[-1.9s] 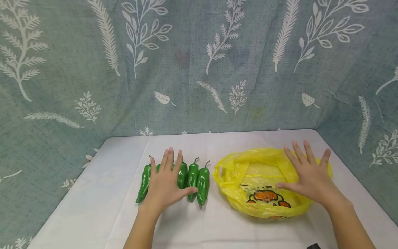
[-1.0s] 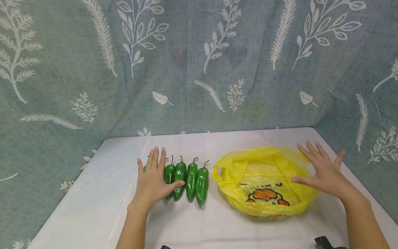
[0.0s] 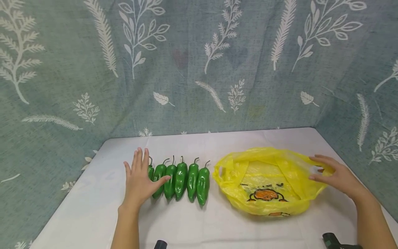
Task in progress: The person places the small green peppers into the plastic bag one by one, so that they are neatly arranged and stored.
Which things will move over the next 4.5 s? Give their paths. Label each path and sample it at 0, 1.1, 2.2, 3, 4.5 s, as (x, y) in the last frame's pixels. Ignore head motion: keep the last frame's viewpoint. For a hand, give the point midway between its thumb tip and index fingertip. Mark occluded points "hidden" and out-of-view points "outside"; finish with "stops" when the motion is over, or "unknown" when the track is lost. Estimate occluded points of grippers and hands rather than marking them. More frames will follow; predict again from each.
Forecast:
green pepper: (149, 176) (149, 176) (144, 180) (140, 177) (165, 162)
left hand: (152, 163) (139, 168) (137, 176) (132, 175) (160, 160)
right hand: (301, 167) (302, 175) stops

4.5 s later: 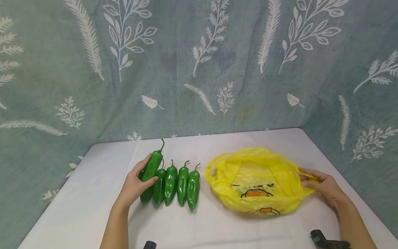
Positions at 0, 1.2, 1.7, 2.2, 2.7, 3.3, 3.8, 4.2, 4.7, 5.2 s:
green pepper: (152, 167) (188, 138) (209, 138) (228, 141) (248, 155) (249, 162) (249, 162) (248, 163) (245, 162) (245, 162)
left hand: (148, 165) (183, 138) (203, 139) (221, 142) (240, 155) (241, 162) (239, 161) (240, 159) (238, 157) (231, 162)

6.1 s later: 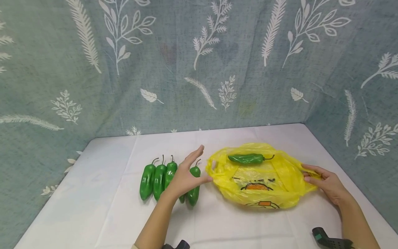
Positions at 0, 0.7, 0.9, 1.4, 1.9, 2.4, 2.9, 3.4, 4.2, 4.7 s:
green pepper: (147, 182) (147, 182) (147, 182) (147, 182) (147, 182) (147, 182) (146, 181) (143, 178) (139, 172) (144, 166)
left hand: (201, 162) (172, 162) (165, 160) (150, 159) (139, 163) (140, 168) (139, 170) (136, 172) (134, 165) (140, 161)

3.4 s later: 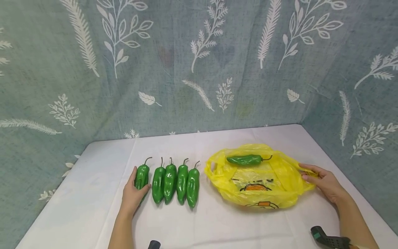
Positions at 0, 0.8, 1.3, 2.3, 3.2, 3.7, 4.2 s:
green pepper: (142, 181) (138, 175) (143, 169) (176, 152) (205, 144) (227, 145) (245, 154)
left hand: (135, 175) (133, 168) (139, 163) (172, 149) (200, 143) (222, 145) (239, 154)

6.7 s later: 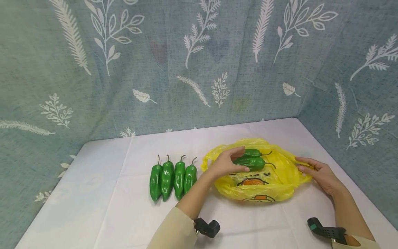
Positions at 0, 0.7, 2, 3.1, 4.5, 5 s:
green pepper: (155, 183) (155, 183) (155, 183) (155, 183) (149, 180) (145, 178)
left hand: (240, 158) (228, 160) (189, 162) (150, 163) (143, 171) (138, 171)

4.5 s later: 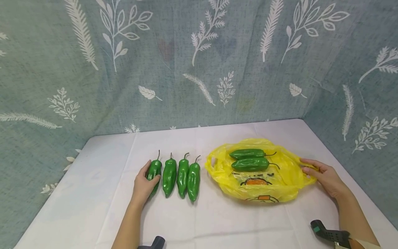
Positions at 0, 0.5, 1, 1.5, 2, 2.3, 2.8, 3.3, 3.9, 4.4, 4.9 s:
green pepper: (154, 176) (149, 174) (146, 172) (148, 169) (153, 165) (158, 164) (169, 164) (180, 160) (202, 156) (223, 151) (242, 156)
left hand: (147, 167) (142, 167) (140, 165) (142, 160) (149, 158) (154, 157) (165, 159) (177, 156) (198, 153) (219, 149) (237, 156)

